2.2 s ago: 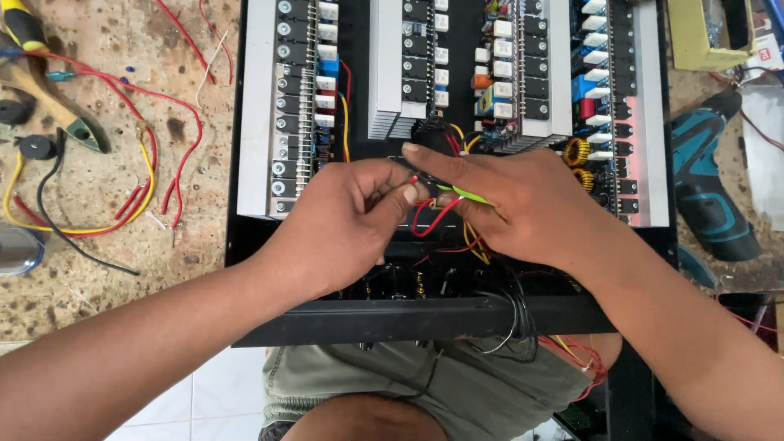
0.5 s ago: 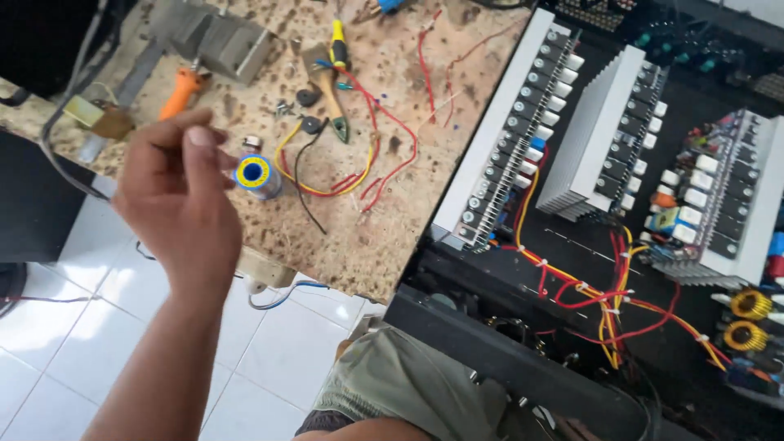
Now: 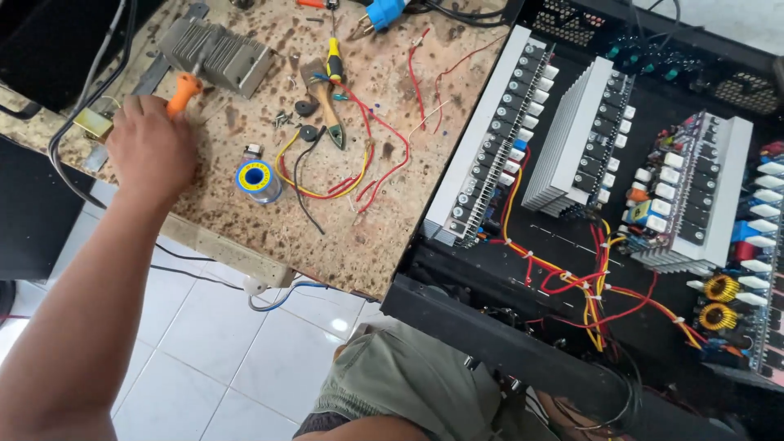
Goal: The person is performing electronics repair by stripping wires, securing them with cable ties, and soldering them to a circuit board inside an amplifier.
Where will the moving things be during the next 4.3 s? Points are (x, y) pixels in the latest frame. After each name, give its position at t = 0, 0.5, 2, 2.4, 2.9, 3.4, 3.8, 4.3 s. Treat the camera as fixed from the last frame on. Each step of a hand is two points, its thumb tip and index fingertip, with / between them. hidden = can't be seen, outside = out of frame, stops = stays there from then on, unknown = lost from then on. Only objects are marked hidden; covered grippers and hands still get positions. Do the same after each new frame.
orange-handled soldering iron: (191, 81) (105, 204) (388, 440) outside outside (687, 430) (660, 392) (646, 395)
strand of solder wire: hidden hidden (281, 389) (392, 422) outside (515, 284) (520, 278) (518, 278)
left hand: (176, 112)/(163, 117) (102, 259)/(87, 246) (268, 390)/(288, 388) (286, 318)/(300, 375) (446, 421)/(464, 425) (492, 287)/(493, 286) (502, 281)/(500, 279) (500, 283)/(499, 279)

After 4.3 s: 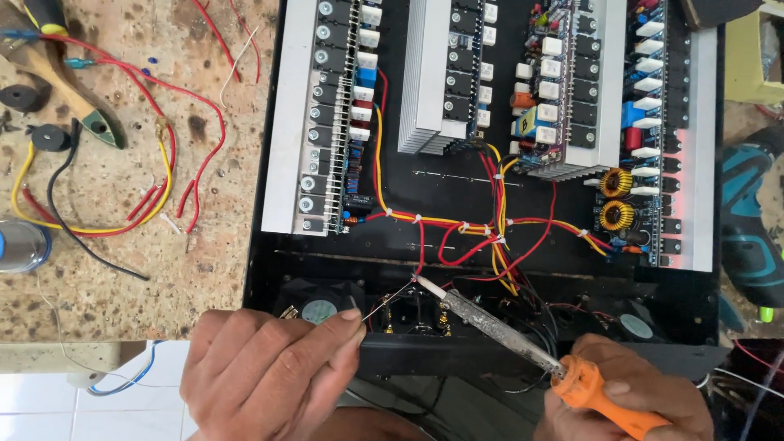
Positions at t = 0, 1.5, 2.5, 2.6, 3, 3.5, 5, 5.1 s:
strand of solder wire: (377, 306) (377, 307) (378, 312) (377, 313) (380, 312) (385, 313) (393, 305) (395, 303)
left hand: (354, 326)/(353, 317) (354, 327)/(353, 317) (357, 329)/(356, 320) (357, 331)/(357, 320) (360, 333)/(359, 320) (366, 335)/(364, 320) (385, 323)/(381, 310) (388, 319)/(382, 306)
right hand: (645, 411)/(614, 380) (657, 430)/(637, 393) (674, 439)/(619, 380) (673, 439)/(618, 383) (678, 435)/(614, 377) (674, 434)/(614, 378) (670, 431)/(606, 380) (675, 433)/(602, 386)

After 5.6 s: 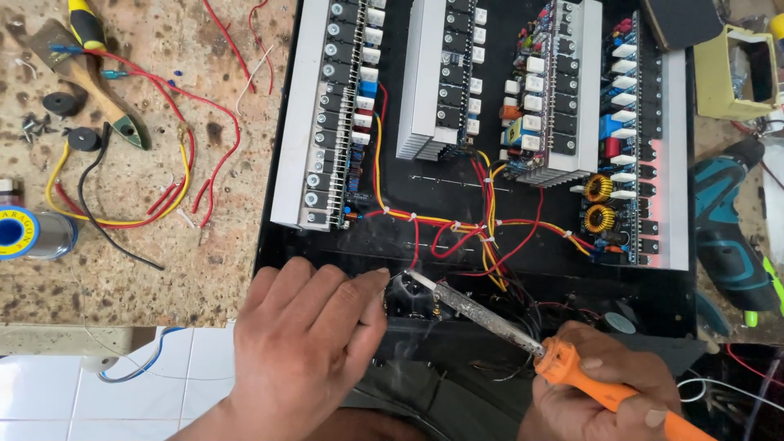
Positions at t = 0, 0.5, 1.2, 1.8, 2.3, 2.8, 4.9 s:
orange-handled soldering iron: (543, 353) (542, 353) (540, 352) (560, 351) (483, 368) (574, 390) hidden
strand of solder wire: (396, 274) (399, 273) (399, 267) hidden hidden outside (81, 350)
left hand: (382, 282)/(377, 284) (384, 281)/(384, 281) (391, 282)/(393, 270) (372, 336)/(384, 326) outside/(469, 436) (424, 428)/(422, 421) (27, 376)/(63, 356)
right hand: (650, 401)/(586, 364) (649, 400)/(586, 366) (645, 400)/(590, 357) (668, 411)/(606, 360) (521, 434)/(504, 384) (586, 440)/(542, 415) (717, 342)/(721, 368)

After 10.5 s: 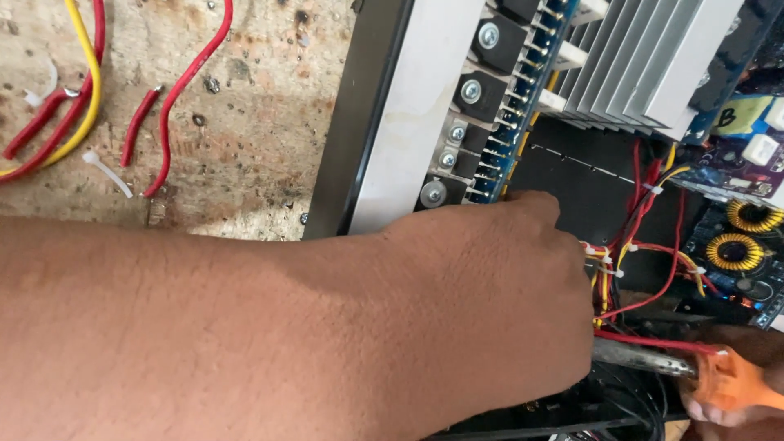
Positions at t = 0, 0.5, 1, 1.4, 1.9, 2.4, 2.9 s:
orange-handled soldering iron: hidden (694, 357) (699, 348) (694, 345) (687, 335) (687, 334) (682, 339)
left hand: (486, 330)/(487, 346) (487, 335)/(486, 353) (498, 344)/(498, 352) (494, 347)/(497, 352) (492, 341)/(489, 354) (490, 335)/(473, 350) (482, 342)/(478, 354)

